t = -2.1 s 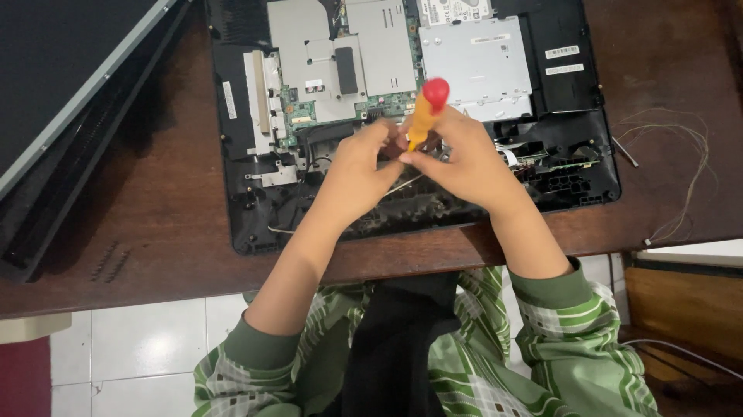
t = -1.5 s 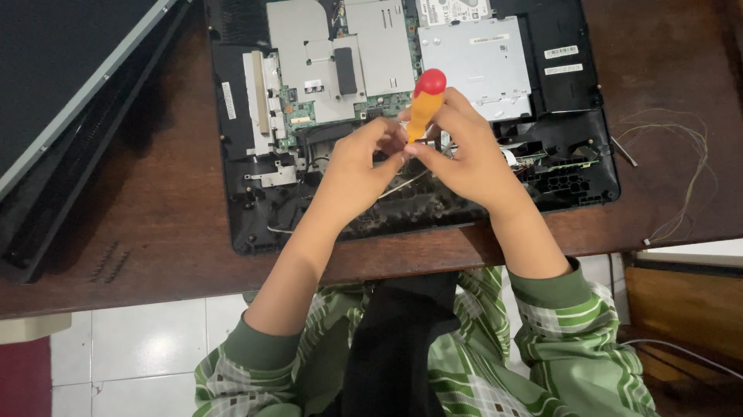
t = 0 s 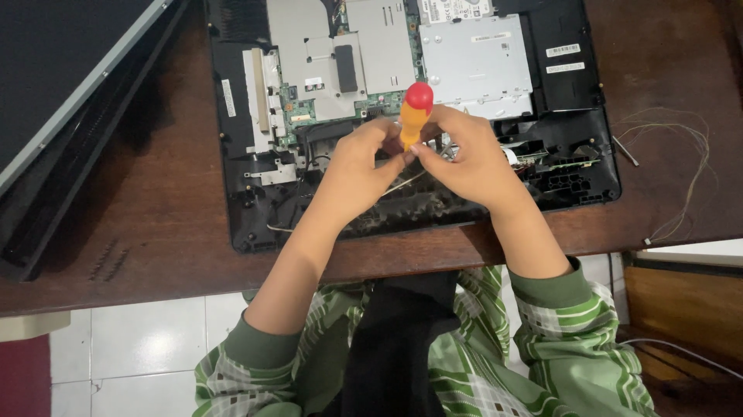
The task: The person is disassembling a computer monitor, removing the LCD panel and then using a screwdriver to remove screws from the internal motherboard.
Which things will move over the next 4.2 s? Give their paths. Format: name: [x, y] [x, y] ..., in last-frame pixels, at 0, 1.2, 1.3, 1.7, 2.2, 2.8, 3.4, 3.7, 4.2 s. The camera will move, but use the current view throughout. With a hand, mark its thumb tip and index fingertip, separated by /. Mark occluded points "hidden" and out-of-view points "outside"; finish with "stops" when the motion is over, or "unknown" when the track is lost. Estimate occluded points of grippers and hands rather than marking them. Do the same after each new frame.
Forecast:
yellow screwdriver with red cap: [413, 118] [429, 110] [429, 109] [422, 113] [428, 112] [429, 118] [425, 113] [423, 116] [429, 113]

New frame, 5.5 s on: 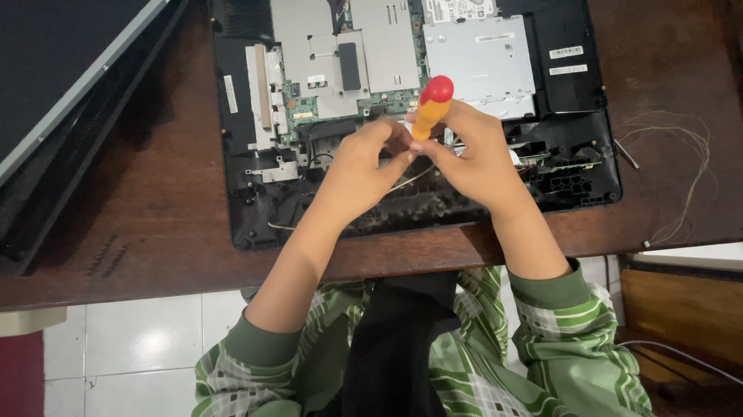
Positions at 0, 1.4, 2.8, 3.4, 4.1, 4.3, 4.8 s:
yellow screwdriver with red cap: [428, 112] [450, 126] [433, 115] [437, 119] [430, 110] [422, 114] [443, 113]
right hand: [412, 140]/[412, 117] [433, 139]/[413, 119] [412, 142]/[411, 120] [412, 143]/[408, 123] [411, 144]/[410, 123] [412, 146]/[409, 126] [411, 150]/[413, 145]

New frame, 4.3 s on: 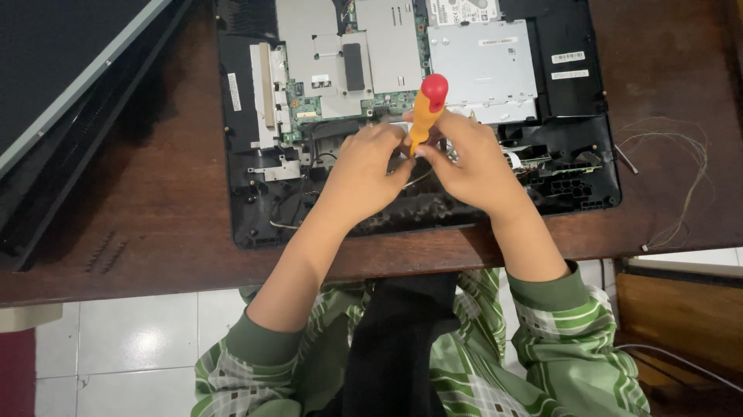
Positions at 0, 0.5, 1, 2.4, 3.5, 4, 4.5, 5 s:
yellow screwdriver with red cap: [425, 115] [446, 114] [453, 107] [518, 85] [486, 102] [491, 111] [482, 111] [486, 104]
left hand: [411, 162]/[407, 154] [408, 159]/[405, 156] [402, 150]/[408, 153] [420, 164]/[423, 114] [77, 239]/[68, 233] [83, 234]/[57, 203] [83, 232]/[66, 203] [85, 235]/[69, 203]
right hand: [415, 146]/[412, 126] [413, 151]/[415, 145] [422, 141]/[418, 139] [452, 114]/[470, 81] [471, 106]/[486, 80] [481, 112]/[487, 112] [471, 111]/[481, 110] [475, 101]/[481, 105]

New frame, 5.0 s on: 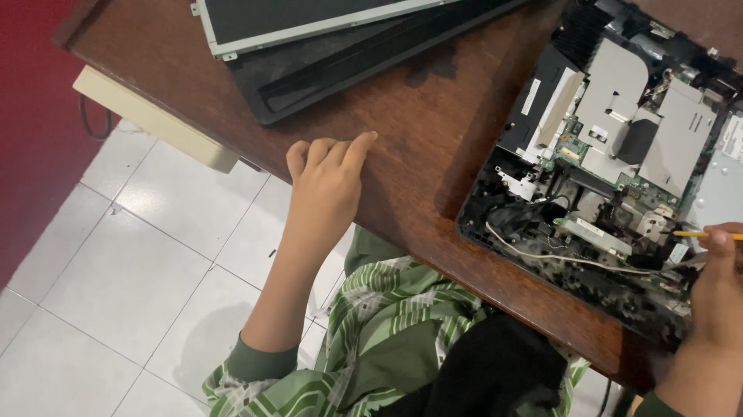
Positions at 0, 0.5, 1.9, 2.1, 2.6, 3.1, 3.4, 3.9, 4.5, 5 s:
yellow screwdriver with red cap: [728, 236] [731, 235] [742, 230] [742, 230] outside outside outside [742, 226] outside outside
left hand: [354, 167]/[369, 135] [357, 165]/[369, 134] [357, 168]/[361, 136] [357, 168]/[361, 135] [358, 162]/[359, 133] [356, 162]/[357, 136] [356, 161]/[358, 136] [354, 166]/[357, 139] [432, 249]/[445, 248] [510, 273]/[528, 264]
right hand: [723, 229]/[713, 232] [722, 231]/[717, 232] [716, 223]/outside [717, 223]/outside [717, 223]/outside [719, 226]/outside [719, 221]/outside [711, 221]/outside [727, 215]/outside [720, 287]/outside

